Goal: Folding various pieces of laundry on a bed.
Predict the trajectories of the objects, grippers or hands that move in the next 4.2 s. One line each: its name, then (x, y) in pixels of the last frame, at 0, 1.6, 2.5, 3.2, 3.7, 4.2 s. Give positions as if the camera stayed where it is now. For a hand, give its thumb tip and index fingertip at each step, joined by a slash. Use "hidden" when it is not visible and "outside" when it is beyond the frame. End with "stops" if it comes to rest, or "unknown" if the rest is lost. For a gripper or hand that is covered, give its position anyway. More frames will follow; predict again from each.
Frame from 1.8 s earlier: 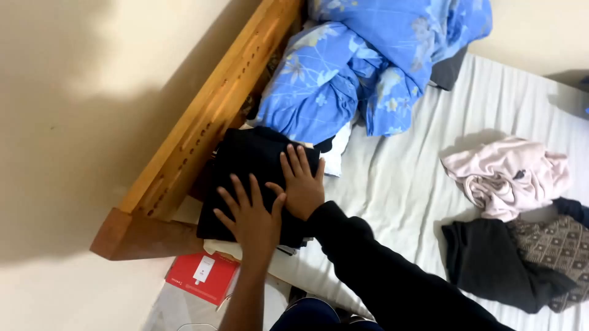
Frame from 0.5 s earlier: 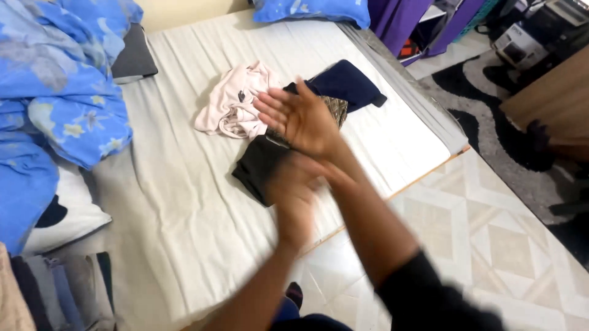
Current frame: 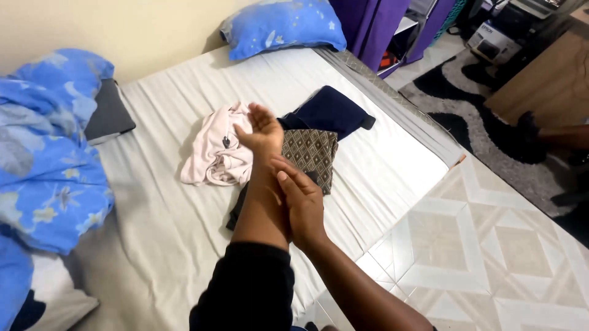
navy sweater with striped and red panels: (324, 112) (324, 112) (327, 164) (337, 213) (377, 250) (374, 282)
left hand: (232, 125)/(247, 109) (308, 114)/(321, 125) unknown
right hand: (283, 174)/(272, 162) (332, 102)/(324, 108) (351, 127)/(337, 128) (382, 224)/(366, 215) (462, 237)/(453, 234) (482, 315)/outside

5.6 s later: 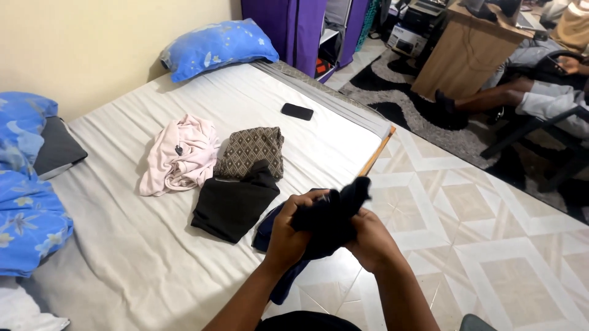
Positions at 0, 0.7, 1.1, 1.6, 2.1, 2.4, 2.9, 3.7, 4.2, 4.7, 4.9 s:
navy sweater with striped and red panels: (322, 225) (332, 233) (315, 233) (320, 229) (324, 236) (328, 236) (326, 238) (323, 238) (333, 246) (323, 237) (310, 236)
left hand: (318, 220)/(314, 209) (298, 230)/(308, 235) (326, 228)/(310, 231) (317, 227)/(317, 225) (311, 214)/(325, 215) (306, 203)/(326, 209) (330, 222)/(328, 217) (307, 187)/(305, 206) (325, 240)/(306, 230) (303, 209)/(321, 215) (292, 204)/(313, 208)
right hand: (347, 209)/(331, 214) (373, 192)/(346, 191) (341, 211)/(316, 209) (348, 216)/(323, 221) (370, 206)/(339, 223) (354, 212)/(342, 214) (356, 202)/(349, 197) (341, 218)/(349, 199) (354, 201)/(343, 207) (356, 197)/(369, 186) (328, 219)/(328, 219)

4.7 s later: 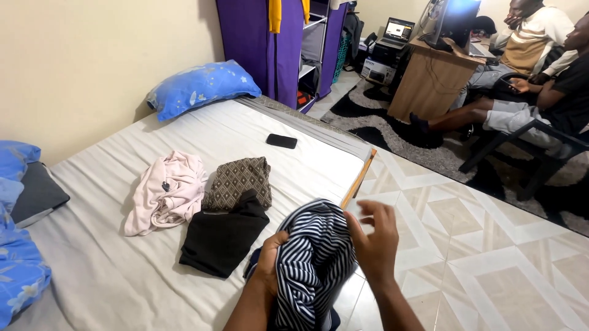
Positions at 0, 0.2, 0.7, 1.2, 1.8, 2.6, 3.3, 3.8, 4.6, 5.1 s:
navy sweater with striped and red panels: (313, 262) (300, 262) (306, 267) (293, 269) (312, 277) (309, 271) (293, 263) (301, 258) (320, 277) (321, 268)
left hand: (291, 235)/(309, 240) (280, 231)/(301, 233) (290, 241)/(308, 246) (262, 231)/(275, 236) (311, 251)/(309, 249) (308, 240)/(305, 245) (272, 221)/(279, 226) (272, 214)/(282, 221) (308, 241)/(308, 239) (304, 253)/(292, 251)
right hand: (340, 219)/(352, 208) (315, 243)/(316, 243) (318, 254)/(320, 244) (329, 232)/(319, 242) (336, 213)/(326, 223) (339, 204)/(328, 215) (341, 239)/(341, 238) (344, 221)/(347, 223) (344, 210)/(329, 214) (351, 204)/(335, 211)

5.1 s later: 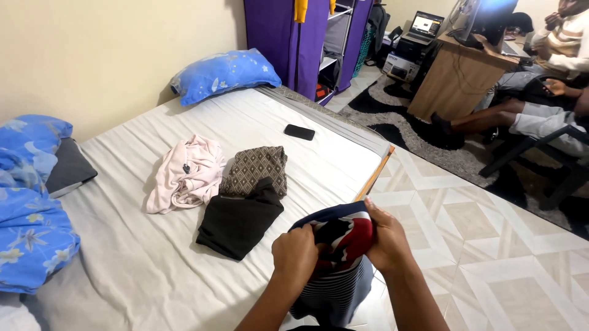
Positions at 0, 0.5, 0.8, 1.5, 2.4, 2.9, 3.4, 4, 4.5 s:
navy sweater with striped and red panels: (337, 260) (331, 262) (332, 263) (319, 268) (304, 261) (306, 264) (309, 265) (309, 262) (324, 250)
left hand: (320, 245)/(308, 241) (318, 227)/(316, 229) (322, 229)/(316, 232) (315, 216)/(317, 227) (286, 204)/(294, 213) (281, 204)/(282, 217) (295, 209)/(299, 221) (291, 210)/(292, 222) (315, 248)/(311, 243)
right hand: (372, 199)/(355, 205) (359, 199)/(346, 210) (362, 198)/(350, 209) (352, 208)/(351, 212) (308, 266)/(316, 257) (317, 245)/(310, 243) (323, 226)/(324, 226) (347, 206)/(333, 213) (365, 201)/(351, 205)

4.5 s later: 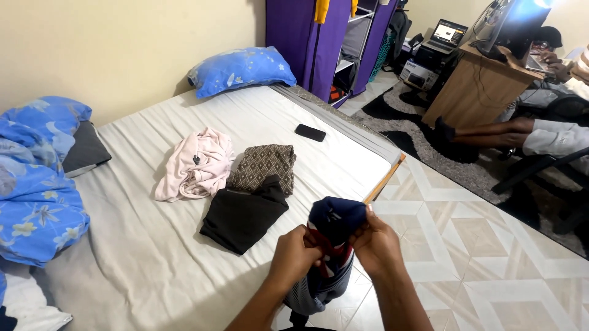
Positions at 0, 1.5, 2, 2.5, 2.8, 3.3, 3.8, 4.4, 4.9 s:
navy sweater with striped and red panels: (328, 253) (312, 258) (299, 253) (311, 263) (308, 266) (307, 267) (309, 264) (322, 254) (321, 259)
left hand: (319, 250)/(315, 244) (296, 204)/(304, 217) (267, 203)/(274, 210) (298, 216)/(305, 224) (293, 214)/(300, 223) (296, 215)/(305, 223) (287, 210)/(296, 218) (309, 266)/(302, 240) (303, 226)/(309, 219)
right hand: (373, 207)/(358, 210) (335, 223)/(338, 219) (333, 246)/(334, 241) (326, 240)/(329, 237) (326, 237)/(322, 233) (323, 236)/(323, 235) (339, 224)/(336, 229) (375, 202)/(367, 204) (364, 210)/(355, 213)

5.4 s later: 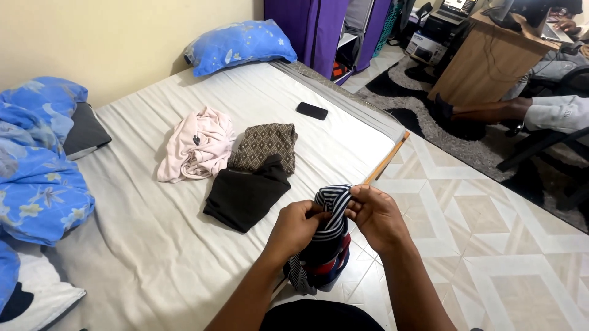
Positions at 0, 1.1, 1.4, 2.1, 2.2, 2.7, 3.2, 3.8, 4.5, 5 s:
navy sweater with striped and red panels: (326, 237) (335, 229) (340, 228) (337, 231) (334, 230) (333, 231) (335, 233) (337, 232) (332, 230) (340, 228)
left hand: (327, 214)/(326, 216) (309, 194)/(307, 199) (340, 209)/(335, 208) (325, 186)/(332, 194) (322, 185)/(330, 192) (316, 184)/(325, 191) (341, 190)/(340, 189) (334, 206)/(330, 207) (319, 177)/(318, 185) (342, 193)/(344, 191)
right hand: (359, 187)/(353, 191) (369, 195)/(356, 193) (363, 189)/(348, 192) (358, 191)/(352, 198) (361, 187)/(356, 196) (369, 196)/(364, 203) (367, 185)/(355, 191) (368, 183)/(355, 190) (355, 189)/(347, 196) (372, 177)/(353, 183)

